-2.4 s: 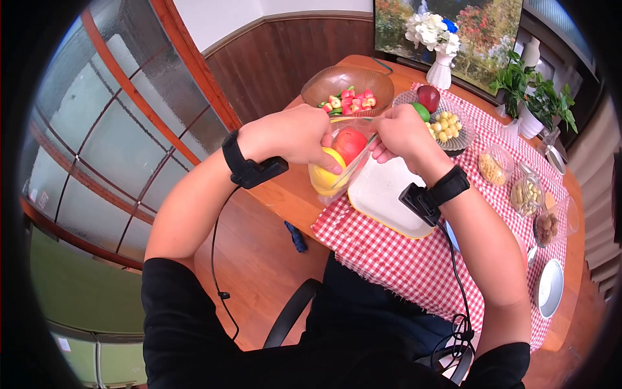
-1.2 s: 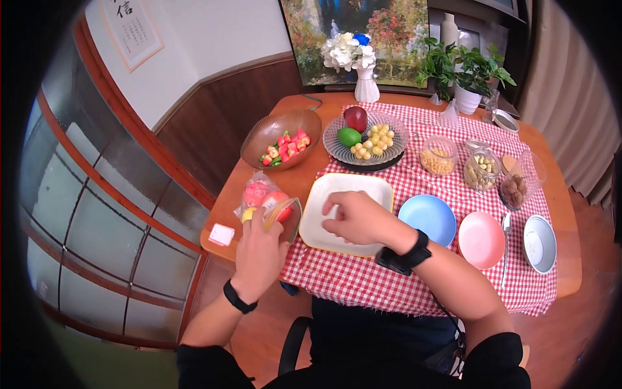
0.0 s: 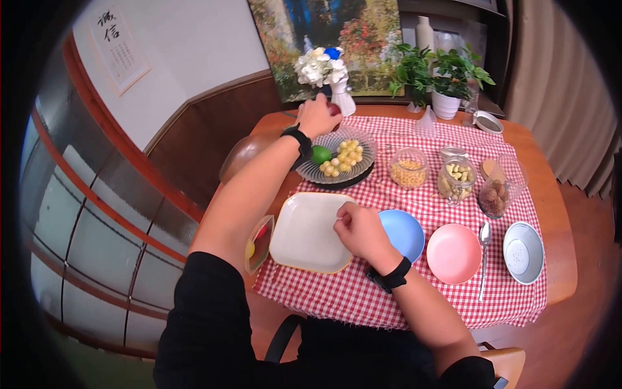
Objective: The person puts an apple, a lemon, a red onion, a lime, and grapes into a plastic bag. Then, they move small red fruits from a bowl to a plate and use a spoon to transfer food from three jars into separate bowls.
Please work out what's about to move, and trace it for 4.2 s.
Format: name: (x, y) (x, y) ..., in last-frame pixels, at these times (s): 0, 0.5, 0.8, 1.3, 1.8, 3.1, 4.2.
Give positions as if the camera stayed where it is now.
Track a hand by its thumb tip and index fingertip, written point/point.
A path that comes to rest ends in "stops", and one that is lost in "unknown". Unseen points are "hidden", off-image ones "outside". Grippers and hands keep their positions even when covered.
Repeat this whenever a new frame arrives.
dark red onion: (331, 111) (311, 212) (314, 233) (322, 225) (320, 229) (315, 236) (319, 230)
left hand: (341, 117)/(323, 104) (312, 213)/(292, 209) (312, 231)/(298, 235) (298, 244)/(301, 235) (312, 248)/(318, 221) (317, 254)/(310, 218) (310, 247)/(313, 218)
right hand: (339, 222)/(341, 218) (323, 236)/(331, 201) (330, 247)/(324, 220) (332, 242)/(338, 221) (329, 228)/(340, 224) (327, 231)/(328, 215) (324, 244)/(327, 209)

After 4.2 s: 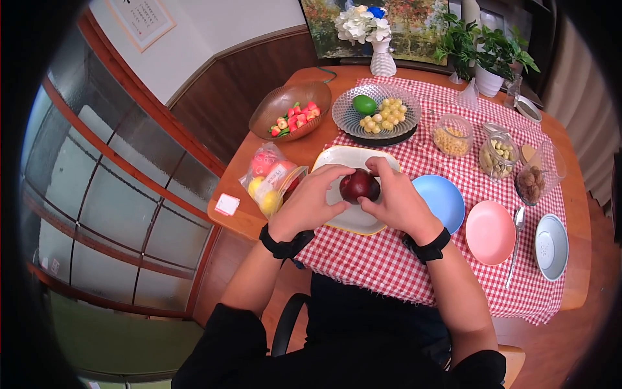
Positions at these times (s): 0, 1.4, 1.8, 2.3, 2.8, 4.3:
dark red onion: (360, 187) (351, 189) (354, 188) (351, 190) (351, 191) (344, 197)
left hand: (348, 204)/(355, 172) (353, 195)/(340, 174) (351, 202)/(342, 171) (354, 204)/(342, 173) (356, 209)/(350, 171) (352, 215)/(345, 176)
right hand: (363, 202)/(370, 164) (371, 205)/(364, 175) (368, 206)/(364, 172) (366, 204)/(359, 175) (363, 198)/(364, 172) (356, 199)/(360, 185)

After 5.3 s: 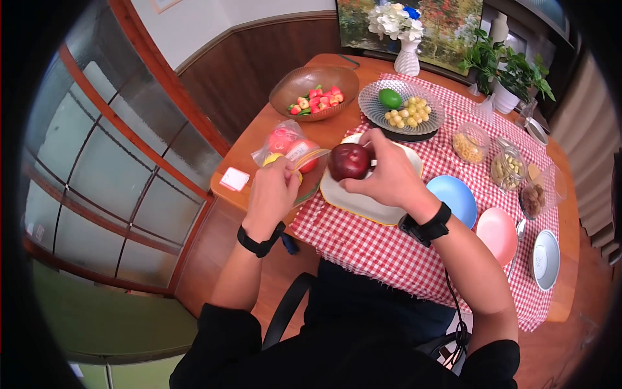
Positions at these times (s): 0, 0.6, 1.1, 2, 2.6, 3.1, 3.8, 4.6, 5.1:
clear plastic zip bag with fruit: (292, 156) (277, 153) (271, 156) (281, 163) stops
dark red onion: (349, 162) (307, 159) (305, 166) (314, 166) stops
green lime: (390, 98) (390, 98) (390, 98) (390, 98) (396, 102) (409, 113) (391, 181) (388, 186) (388, 191)
left hand: (297, 176)/(289, 170) (292, 159)/(288, 155) (295, 175)/(286, 166) (376, 113)/(372, 103) (392, 104)/(400, 96) (417, 114)/(398, 94) (385, 189)/(383, 165) (385, 195)/(387, 176) (378, 200)/(383, 177)
right hand: (349, 179)/(366, 145) (306, 179)/(321, 150) (308, 184)/(315, 155) (388, 191)/(393, 181) (403, 185)/(406, 180) (411, 182)/(415, 174) (402, 194)/(402, 176) (401, 197)/(397, 182) (396, 202)/(391, 179)

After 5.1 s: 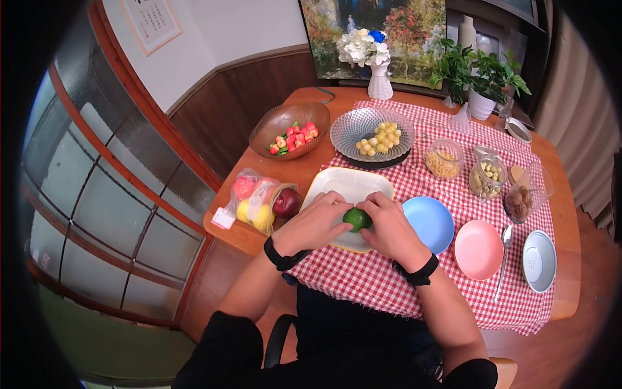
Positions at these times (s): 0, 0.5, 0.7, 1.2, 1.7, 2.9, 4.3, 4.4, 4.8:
green lime: (357, 220) (358, 220) (357, 217) (353, 217) (353, 215) (351, 212) (298, 222) (281, 229) (274, 229)
left hand: (348, 229)/(351, 207) (350, 233)/(353, 209) (348, 227)/(350, 206) (349, 232)/(355, 207) (352, 223)/(352, 203) (348, 225)/(348, 196) (267, 226)/(259, 220) stops
right hand: (365, 230)/(358, 209) (360, 225)/(363, 207) (364, 226)/(361, 207) (366, 225)/(365, 212) (369, 226)/(360, 204) (369, 220)/(363, 196) (305, 233)/(307, 214) (288, 240)/(291, 224) (278, 240)/(286, 228)

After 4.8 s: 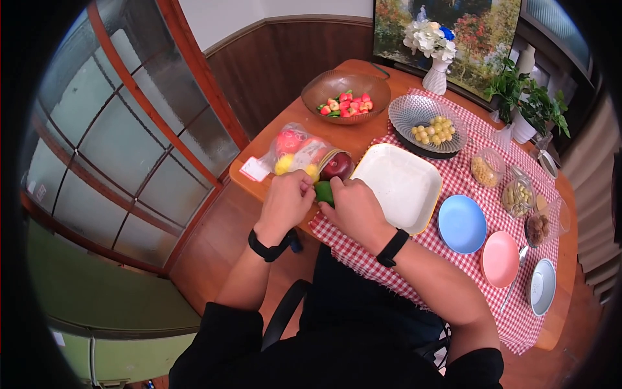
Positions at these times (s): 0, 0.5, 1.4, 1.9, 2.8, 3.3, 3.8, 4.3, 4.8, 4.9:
bunch of yellow-green grapes: (433, 131) (433, 131) (433, 131) (424, 133) (428, 105) (404, 162) (400, 174) (402, 189) (399, 195) (398, 195)
left hand: (309, 188)/(307, 183) (316, 195)/(311, 188) (360, 213)/(355, 210) (383, 231)/(378, 224) (363, 190)/(358, 180) (395, 186)/(385, 153) (385, 190)/(385, 166) (392, 195)/(390, 171) (385, 199)/(390, 180) (385, 197)/(388, 178)
right hand: (326, 205)/(338, 194) (328, 211)/(336, 198) (453, 137)/(449, 128) (429, 140)/(426, 129) (435, 96)/(436, 86) (417, 149)/(416, 126) (412, 172)/(421, 165) (426, 188)/(426, 180) (419, 193)/(412, 183) (421, 192)/(415, 182)

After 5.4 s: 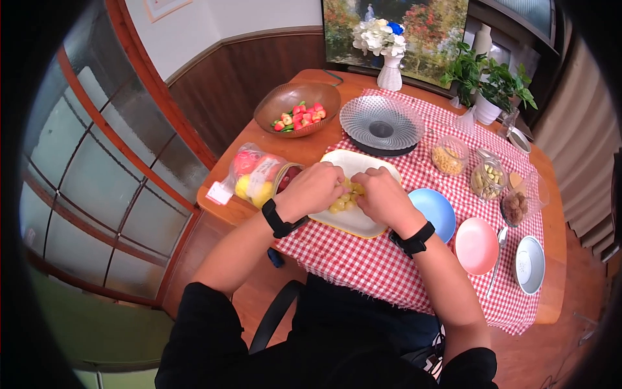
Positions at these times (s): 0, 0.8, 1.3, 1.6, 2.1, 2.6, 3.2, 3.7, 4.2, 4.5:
bunch of yellow-green grapes: (347, 195) (356, 191) (359, 195) (356, 193) (359, 196) (361, 197) (364, 193) (362, 188) (362, 191) (355, 195)
left hand: (343, 191)/(338, 182) (339, 203)/(334, 196) (347, 190)/(339, 183) (331, 193)/(330, 184) (336, 201)/(334, 194) (352, 200)/(354, 178) (348, 205)/(346, 185) (341, 196)/(344, 183) (351, 202)/(355, 185) (335, 200)/(340, 179)
right hand: (361, 199)/(357, 184) (375, 205)/(373, 195) (372, 208)/(369, 193) (382, 200)/(378, 186) (385, 198)/(379, 190) (385, 201)/(381, 189) (383, 197)/(383, 183) (386, 200)/(384, 183) (379, 203)/(375, 188) (383, 201)/(374, 191)

